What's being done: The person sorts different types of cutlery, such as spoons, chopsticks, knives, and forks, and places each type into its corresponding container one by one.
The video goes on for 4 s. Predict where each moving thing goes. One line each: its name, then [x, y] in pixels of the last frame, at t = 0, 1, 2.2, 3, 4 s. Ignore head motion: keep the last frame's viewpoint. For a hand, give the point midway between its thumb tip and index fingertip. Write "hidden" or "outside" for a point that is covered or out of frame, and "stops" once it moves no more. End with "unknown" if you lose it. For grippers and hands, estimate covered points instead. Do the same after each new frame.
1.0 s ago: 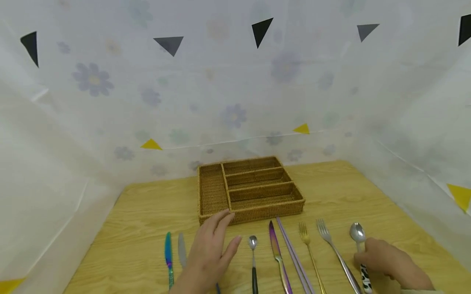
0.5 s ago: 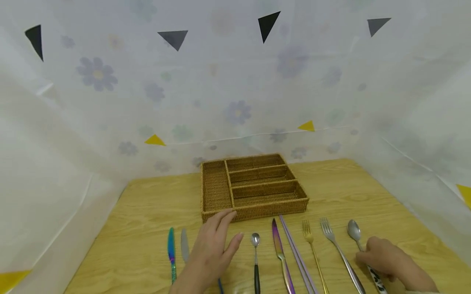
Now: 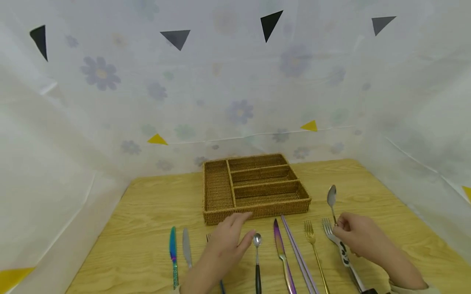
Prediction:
spoon with black-and-white patterned handle: [338, 228] [282, 223] [271, 190] [264, 199] [265, 202]
left hand: [257, 223] [287, 229] [262, 197] [256, 203] [259, 203]
right hand: [337, 232] [282, 223] [306, 234] [307, 240] [317, 240]

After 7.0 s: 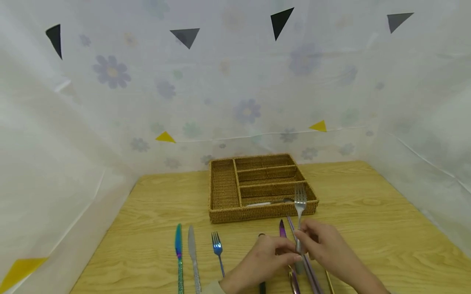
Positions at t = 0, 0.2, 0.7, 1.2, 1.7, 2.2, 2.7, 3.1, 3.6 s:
silver fork: [299, 224] [295, 227] [275, 216] [253, 191] [253, 176] [258, 174] [263, 177] [265, 180] [269, 182]
left hand: [304, 257] [301, 258] [282, 241] [252, 210] [245, 188] [249, 182] [250, 181] [255, 182] [258, 182]
right hand: [299, 237] [296, 239] [306, 234] [318, 234] [320, 230] [324, 229] [324, 230] [325, 231] [329, 232]

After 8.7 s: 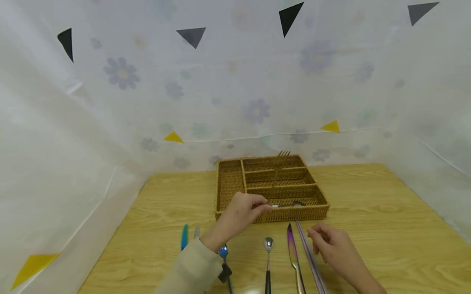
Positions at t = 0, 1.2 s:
gold fork: [273, 186] [277, 169]
left hand: [273, 211] [265, 178]

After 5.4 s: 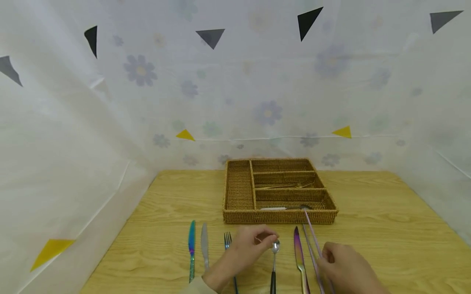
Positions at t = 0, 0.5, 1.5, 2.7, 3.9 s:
lilac chopstick: [319, 247] [300, 236] [243, 185] [243, 183] [247, 189]
left hand: [281, 239] [301, 263] [250, 200] [248, 200] [252, 203]
right hand: [324, 264] [302, 241] [306, 244] [309, 245] [310, 246]

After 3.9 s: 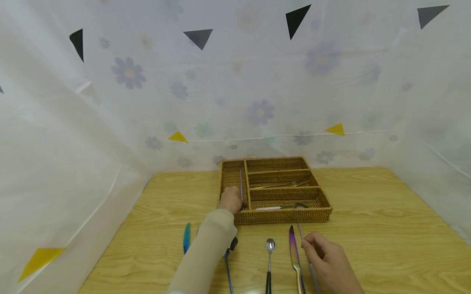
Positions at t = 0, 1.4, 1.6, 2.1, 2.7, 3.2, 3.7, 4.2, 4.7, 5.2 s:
lilac chopstick: [309, 261] [309, 259] [309, 259] [312, 257] [294, 238] [289, 236] [263, 212] [231, 180] [235, 184] [234, 186]
left hand: [246, 203] [251, 221] [252, 223] [255, 229] [287, 259] [293, 276] [270, 244] [240, 199] [238, 200] [238, 204]
right hand: [305, 245] [315, 270] [315, 272] [317, 268] [296, 243] [290, 240] [292, 242] [294, 241] [297, 240] [298, 240]

